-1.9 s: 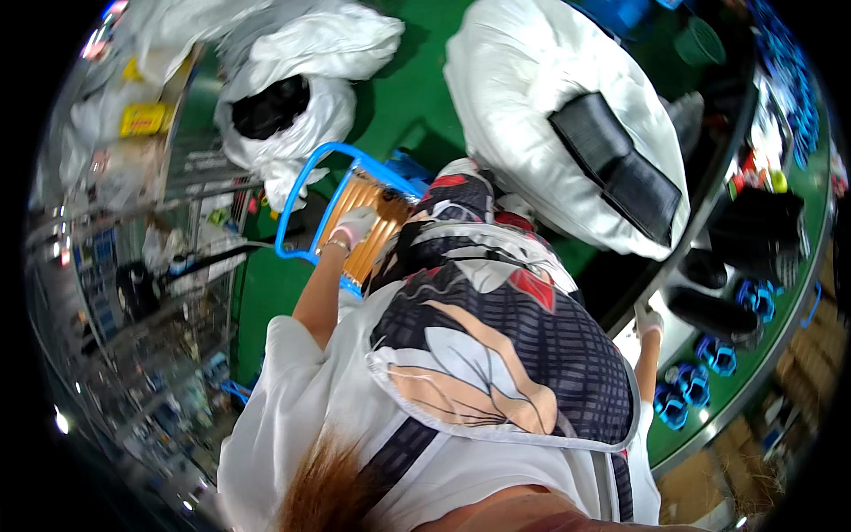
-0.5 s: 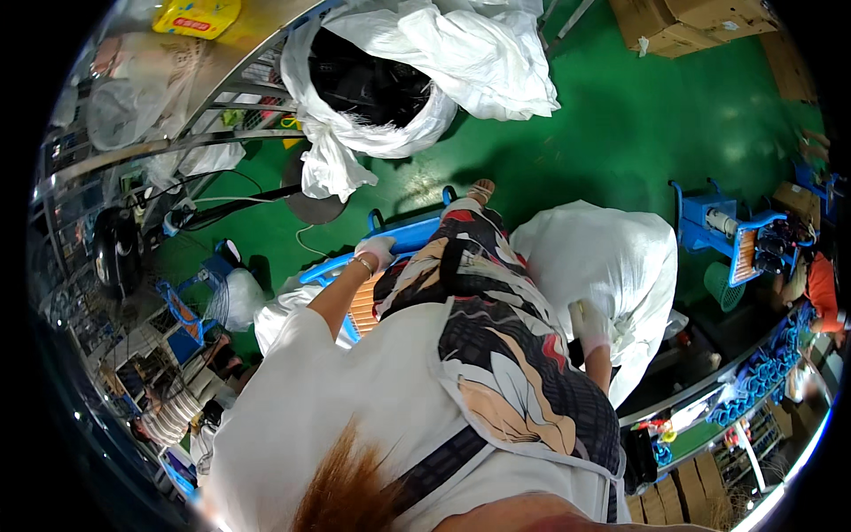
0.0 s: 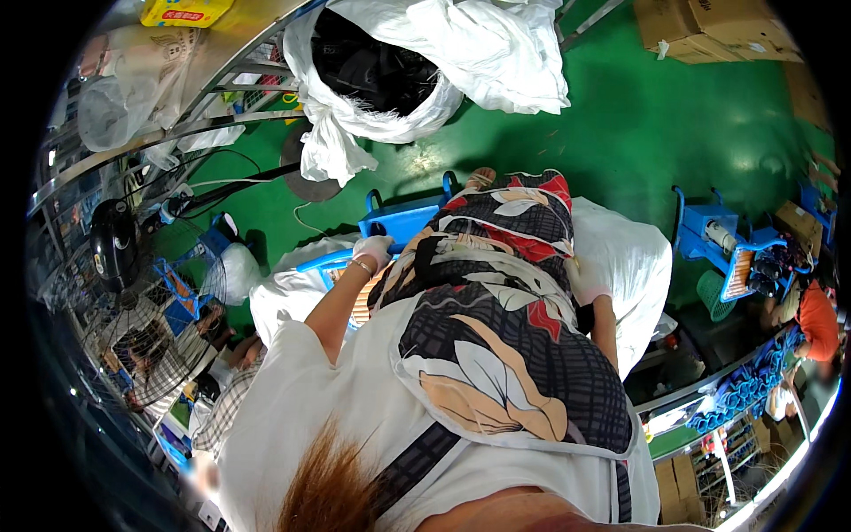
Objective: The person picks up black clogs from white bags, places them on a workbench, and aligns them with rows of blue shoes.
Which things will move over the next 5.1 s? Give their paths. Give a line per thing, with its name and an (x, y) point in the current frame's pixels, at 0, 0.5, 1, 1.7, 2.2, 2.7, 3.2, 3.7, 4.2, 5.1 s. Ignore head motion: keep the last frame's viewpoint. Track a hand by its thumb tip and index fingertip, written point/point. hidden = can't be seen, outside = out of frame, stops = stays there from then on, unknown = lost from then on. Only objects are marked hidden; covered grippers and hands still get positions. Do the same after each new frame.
white woven sack: (485, 51) (485, 51) (486, 72) (432, 89) (457, 79) (463, 77) (487, 68) (486, 73) (518, 66) (491, 71)
stack of black clog uppers: hidden hidden hidden hidden hidden hidden (548, 48) (548, 48) (548, 48) (521, 50)
blue chair with wooden slat seat: (366, 273) (367, 251) stops
left hand: (386, 254)/(388, 246) (427, 176)/(429, 149) (500, 95)/(502, 89) (428, 142)/(417, 143) outside outside (514, 31)/(520, 18) outside (513, 22)/(494, 10) (519, 33)/(510, 33)
right hand: (566, 259)/(570, 266) (562, 207)/(564, 216) (539, 148)/(541, 154) (489, 112)/(495, 118) (495, 69)/(494, 61) (507, 48)/(508, 33) (541, 25)/(544, 21) unknown

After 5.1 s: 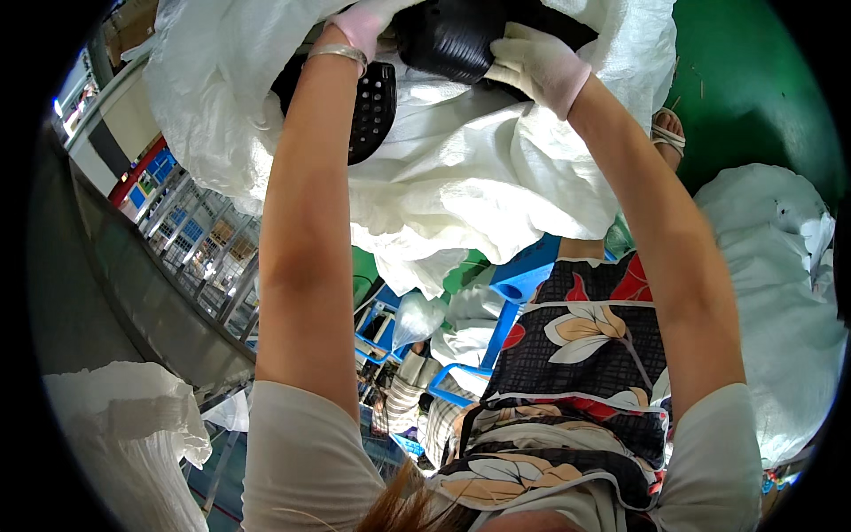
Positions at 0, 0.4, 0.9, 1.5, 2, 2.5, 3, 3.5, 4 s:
white woven sack: (432, 146) (432, 146) (432, 146) (432, 146) (422, 151) (420, 135) (435, 60) stops
stack of black clog uppers: (449, 37) (445, 58) (514, 98) (599, 140) (497, 70) (559, 35) (551, 44) (566, 55) (578, 63)
left hand: outside (400, 22)/(413, 9) (429, 85)/(448, 70) (521, 163)/(514, 145) outside outside outside outside outside
right hand: (489, 51)/(483, 52) (494, 75)/(477, 62) (591, 110)/(564, 49) (609, 143)/(658, 80) (492, 6)/outside outside outside outside/(524, 2) outside/(550, 4)

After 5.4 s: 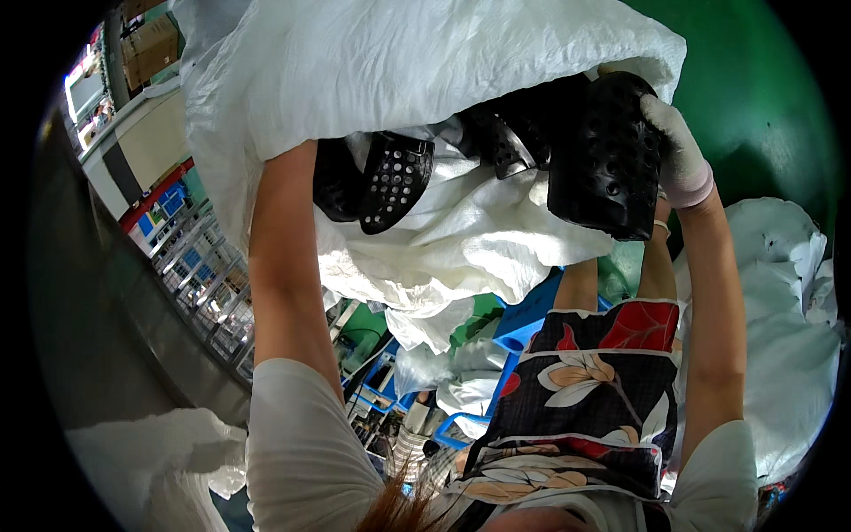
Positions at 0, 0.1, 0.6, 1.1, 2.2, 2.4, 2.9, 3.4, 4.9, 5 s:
stack of black clog uppers: (605, 157) (607, 169) (650, 249) (667, 374) hidden hidden hidden outside outside outside
stack of black clog uppers: hidden hidden (423, 218) (435, 308) outside outside outside outside outside outside
left hand: (311, 55)/(335, 45) (300, 66)/(327, 54) (365, 194)/(398, 189) (379, 300)/(419, 296) outside outside outside outside outside outside
right hand: (646, 99)/(600, 88) (651, 113)/(605, 100) (730, 188)/(654, 128) (782, 372)/(748, 231) unknown

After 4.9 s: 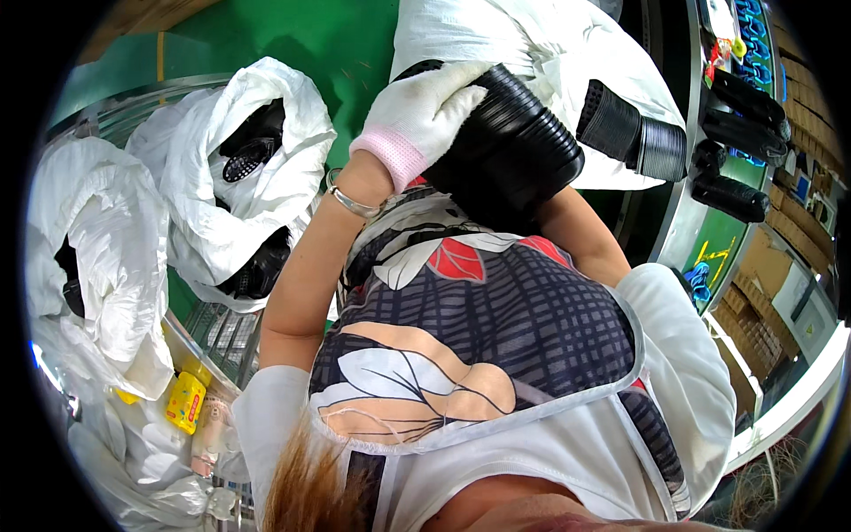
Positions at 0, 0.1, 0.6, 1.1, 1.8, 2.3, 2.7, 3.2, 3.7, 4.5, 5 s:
stack of black clog uppers: (465, 113) (469, 117) (421, 134) (389, 142) (334, 151) (331, 204) (429, 242) (604, 284) (646, 302) (694, 292) (714, 238)
stack of black clog uppers: (525, 160) (528, 164) (467, 173) hidden hidden (486, 234) (539, 258) (609, 325) (614, 347) (676, 345) (711, 279)
small stack of black clog uppers: hidden hidden hidden hidden hidden (450, 200) (460, 219) (543, 249) (569, 269) (644, 282) (673, 232)
left hand: (482, 98)/(482, 70) (485, 103)/(488, 77) (458, 141)/(440, 116) (417, 146)/(400, 112) (305, 115)/(316, 97) (304, 163)/(322, 125) (401, 169)/(444, 154) (653, 249)/(633, 226) (686, 290)/(661, 272) (721, 283)/(701, 277) (731, 221)/(718, 228)

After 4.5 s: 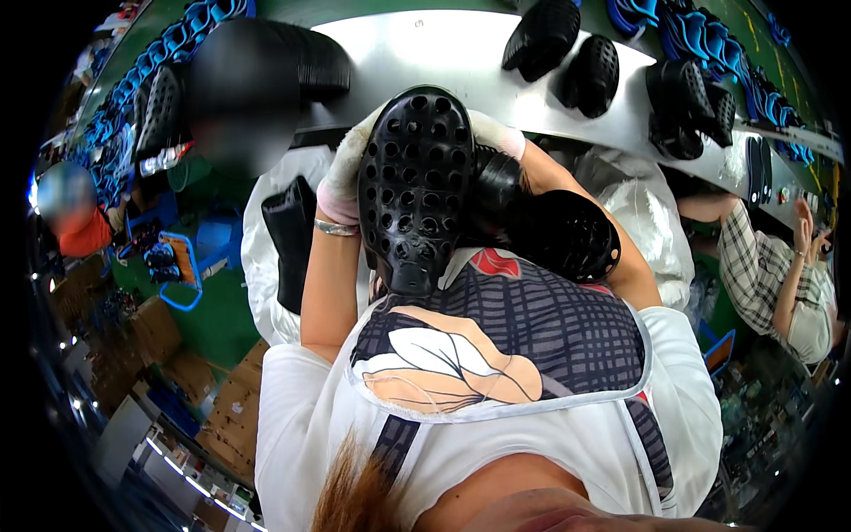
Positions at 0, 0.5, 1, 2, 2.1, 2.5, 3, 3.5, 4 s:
stack of black clog uppers: (418, 186) (378, 29) (359, 52) (322, 16) (289, 43) (194, 158) (186, 210) (197, 172) (192, 132)
stack of black clog uppers: (561, 237) (454, 28) (422, 87) stops
small stack of black clog uppers: (495, 180) (456, 51) (434, 2) hidden hidden hidden (393, 45) stops
left hand: (353, 128)/(416, 108) (325, 11)/(371, 7) (309, 47)/(355, 22) (351, 74)/(269, 58) (335, 98)/(239, 83) (245, 180)/(222, 178) (203, 232)/(199, 229) (215, 181)/(202, 189) (212, 150)/(194, 165)
right hand: (429, 127)/(407, 130) outside/(401, 7) outside outside outside (141, 127)/(163, 77) (199, 125)/(209, 111) (196, 105)/(197, 97) (197, 70)/(206, 71)

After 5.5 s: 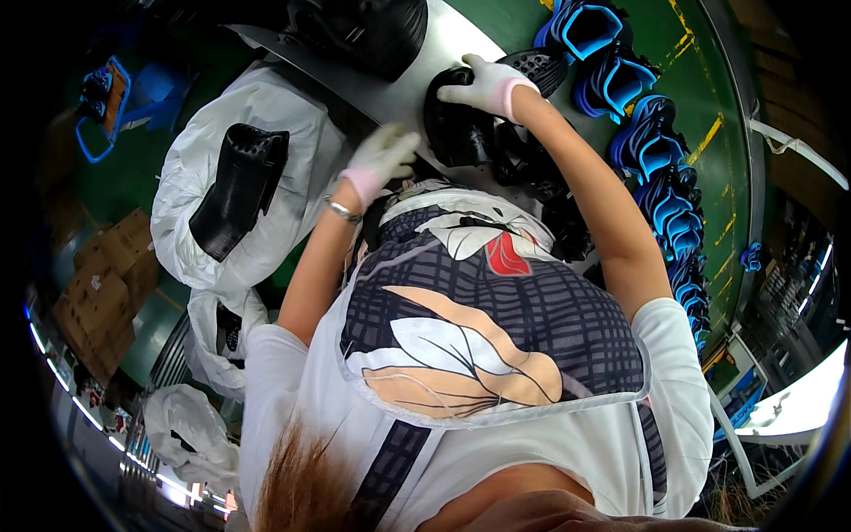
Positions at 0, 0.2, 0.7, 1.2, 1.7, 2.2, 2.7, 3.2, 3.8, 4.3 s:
stack of black clog uppers: (525, 153) (525, 153) (525, 153) (525, 153) (525, 153) (525, 153) (525, 153) (525, 153) (537, 158) (419, 141)
small stack of black clog uppers: (535, 69) (535, 69) (535, 69) (535, 69) (535, 69) (535, 69) (535, 69) (531, 93) (516, 79) (524, 102)
stack of black clog uppers: (459, 120) (461, 124) (466, 135) (439, 126) (340, 132) (228, 16) outside hidden hidden hidden
left hand: (415, 136)/(405, 130) (437, 135)/(429, 129) (435, 133)/(429, 112) (445, 183)/(393, 99) (415, 312)/(188, 171) (243, 66)/(192, 35) (312, 42)/(266, 8) (398, 143)/(398, 127) (512, 186)/(516, 161) (344, 148)/(393, 119)
right hand: (442, 97)/(473, 62) (434, 105)/(454, 73) (422, 110)/(435, 79) (446, 56)/(438, 45) outside outside outside (534, 74)/(559, 80) (525, 88)/(535, 64) (472, 122)/(473, 61)

